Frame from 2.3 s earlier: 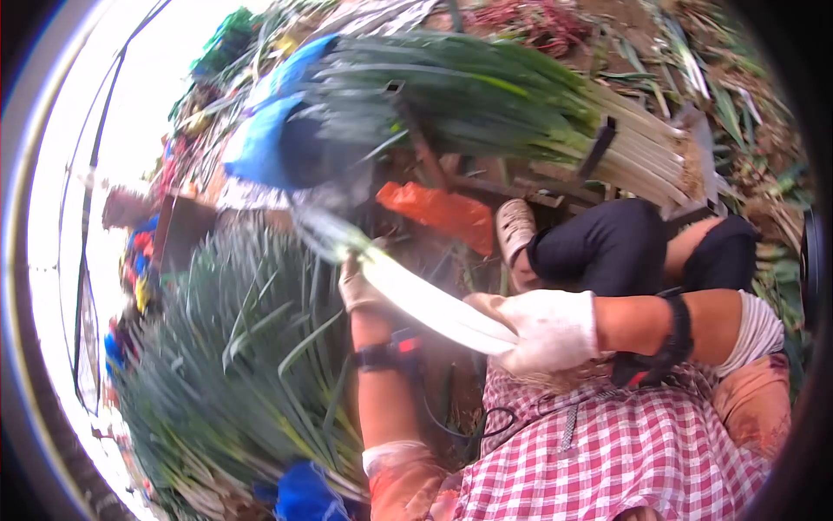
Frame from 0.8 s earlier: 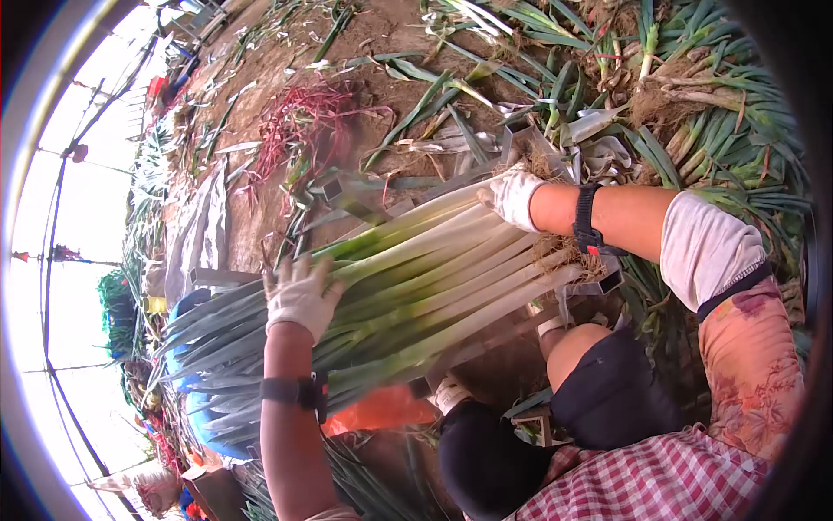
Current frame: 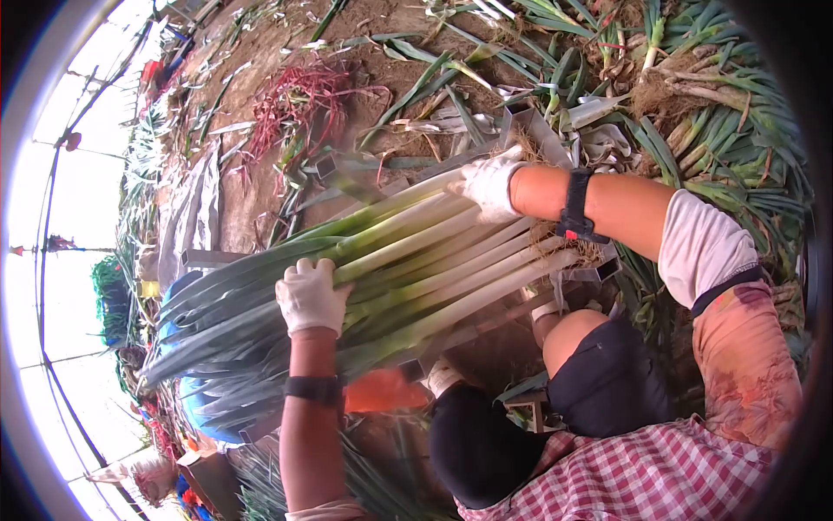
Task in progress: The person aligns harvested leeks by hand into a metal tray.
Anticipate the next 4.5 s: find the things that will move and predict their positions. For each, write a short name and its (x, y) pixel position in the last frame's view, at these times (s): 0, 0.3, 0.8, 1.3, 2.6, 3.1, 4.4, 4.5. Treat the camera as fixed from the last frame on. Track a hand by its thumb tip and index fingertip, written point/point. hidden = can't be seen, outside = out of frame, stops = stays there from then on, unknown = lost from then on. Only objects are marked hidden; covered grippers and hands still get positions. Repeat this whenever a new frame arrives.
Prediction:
left hand: (347, 289)/(332, 270) (341, 281)/(319, 248) (346, 280)/(314, 231) (350, 276)/(324, 247) (278, 502)/(252, 489) outside outside outside
right hand: (482, 210)/(454, 189) (467, 206)/(452, 196) (463, 201)/(452, 189) (458, 194)/(451, 187) (483, 141)/(461, 128) (475, 108)/(457, 98) (494, 108)/(459, 105) (496, 117)/(461, 114)

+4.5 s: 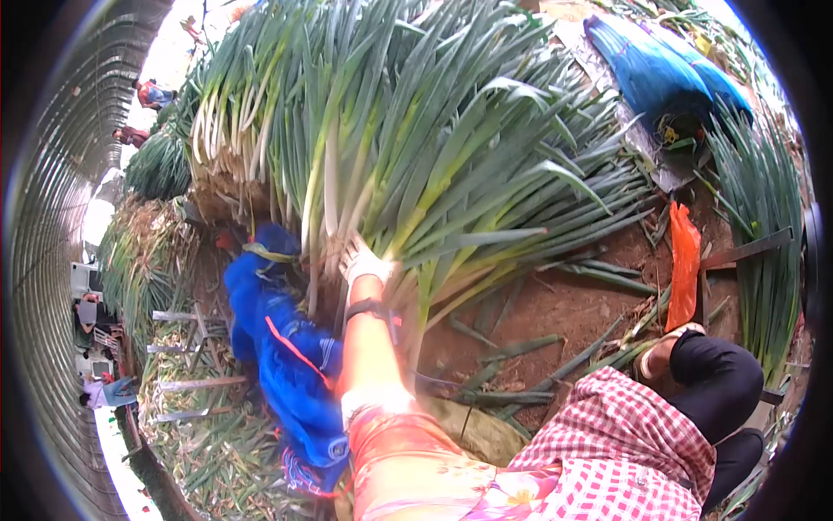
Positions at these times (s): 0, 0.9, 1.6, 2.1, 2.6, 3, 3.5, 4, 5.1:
pair of leeks with tangled roots: (351, 195) (421, 173) (675, 210) (688, 235) (690, 248) (653, 257) (686, 263) (718, 271) hidden
left hand: (399, 267)/(349, 235) (439, 209)/(429, 207) (652, 195)/(656, 173) (676, 230)/(682, 190) (662, 234)/(674, 217) (594, 248)/(590, 250) (680, 274)/(672, 250) (700, 249)/(706, 247) unknown

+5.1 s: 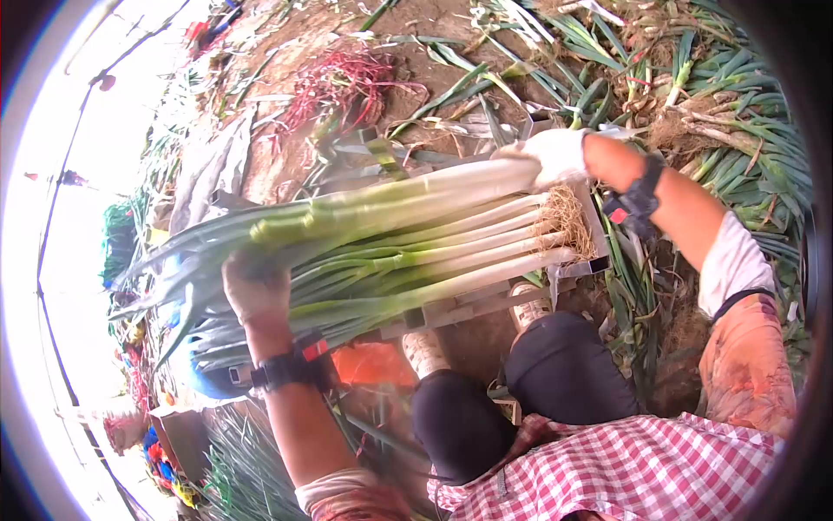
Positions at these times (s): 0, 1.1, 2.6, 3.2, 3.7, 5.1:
pair of leeks with tangled roots: (351, 212) (371, 187) (345, 190) (388, 179) (393, 183) (368, 192)
left hand: (228, 253)/(241, 239) (285, 216)/(282, 176) (237, 224)/(216, 206) (341, 239)/(336, 202) (349, 210)/(342, 186) (329, 219)/(292, 185)
right hand: (538, 194)/(495, 160) (521, 192)/(497, 171) (495, 169)/(479, 159) (497, 192)/(491, 176) (495, 164)/(490, 161) (500, 181)/(491, 161)

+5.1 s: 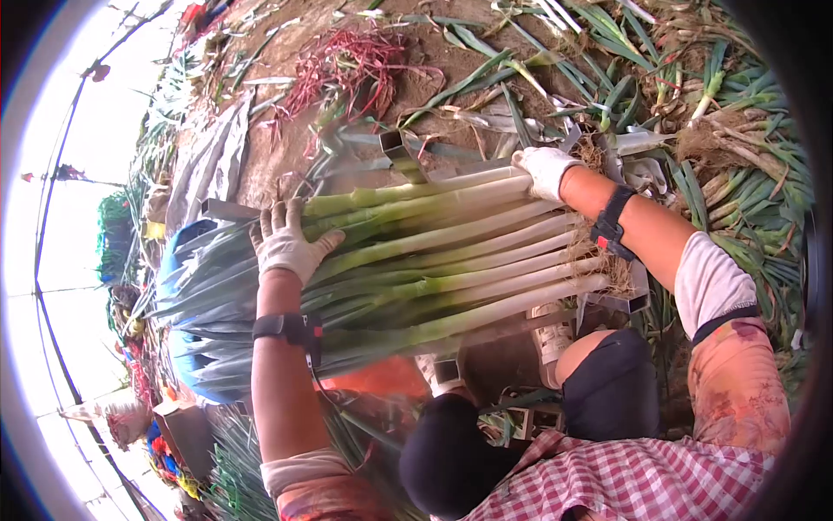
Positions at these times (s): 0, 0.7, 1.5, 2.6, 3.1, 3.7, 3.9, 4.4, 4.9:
thick straight leek: hidden hidden outside outside (309, 487) outside outside (361, 365) (402, 332)
thin small leek: hidden hidden hidden (318, 482) (301, 458) (336, 440) (340, 427) stops
orange plastic bag: hidden outside outside (498, 470) (457, 423) (402, 405) stops
left hand: (339, 235)/(293, 193) outside outside outside/(324, 520) (281, 501)/(282, 493) (291, 518)/(288, 505) outside/(266, 513) (186, 409)/(182, 371) (302, 371)/(271, 350)
right hand: (532, 192)/(523, 169) (532, 148)/(517, 128) (658, 195)/(647, 168) outside (437, 502)/(431, 490) outside/(358, 515) outside (608, 309)/(592, 271) (572, 290)/(554, 272)

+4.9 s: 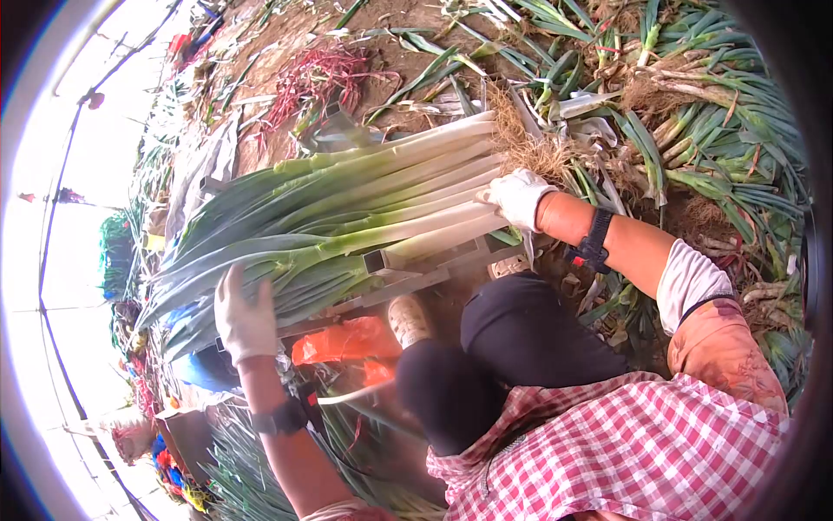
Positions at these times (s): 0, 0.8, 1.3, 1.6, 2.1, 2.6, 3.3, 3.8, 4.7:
thick straight leek: (345, 244) (337, 168) (365, 152) (361, 147) (353, 168) (341, 154) (345, 150) (367, 151) (344, 163)
left hand: (265, 283)/(242, 267) (291, 203)/(280, 174) (323, 167)/(323, 143) (326, 174)/(322, 153) (326, 190)/(322, 168) (306, 167)/(305, 149) (325, 161)/(310, 164) (340, 158)/(323, 163) (325, 166)/(306, 172)
right hand: (502, 209)/(484, 198) (483, 137)/(470, 127) (464, 117)/(459, 117) (473, 121)/(461, 119) (370, 150)/(383, 152) (376, 149)/(383, 148) (430, 137)/(422, 132) (424, 142)/(433, 131) (444, 133)/(442, 132)

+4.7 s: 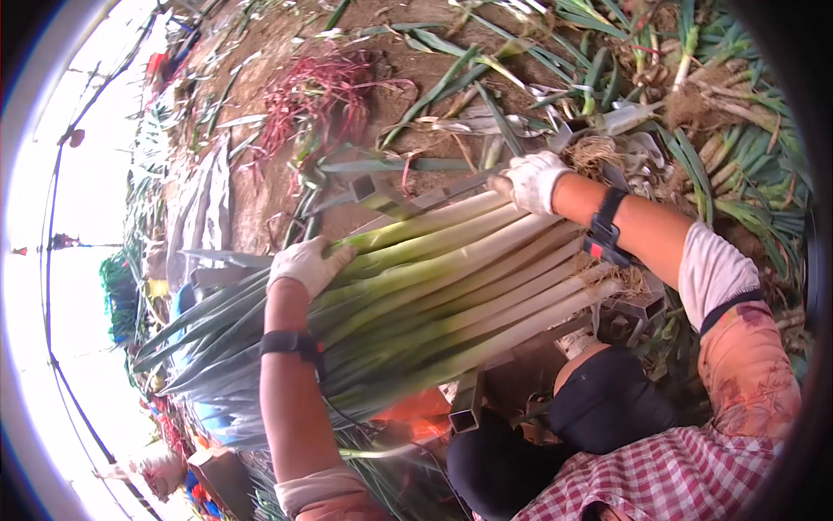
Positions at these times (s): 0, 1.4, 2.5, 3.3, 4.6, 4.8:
left hand: (354, 249)/(326, 248) (202, 303)/(192, 299) (309, 488)/(282, 475) outside outside outside
right hand: (505, 190)/(498, 183) (500, 180)/(506, 181) (467, 205)/(457, 172) (607, 159)/(585, 142) outside outside

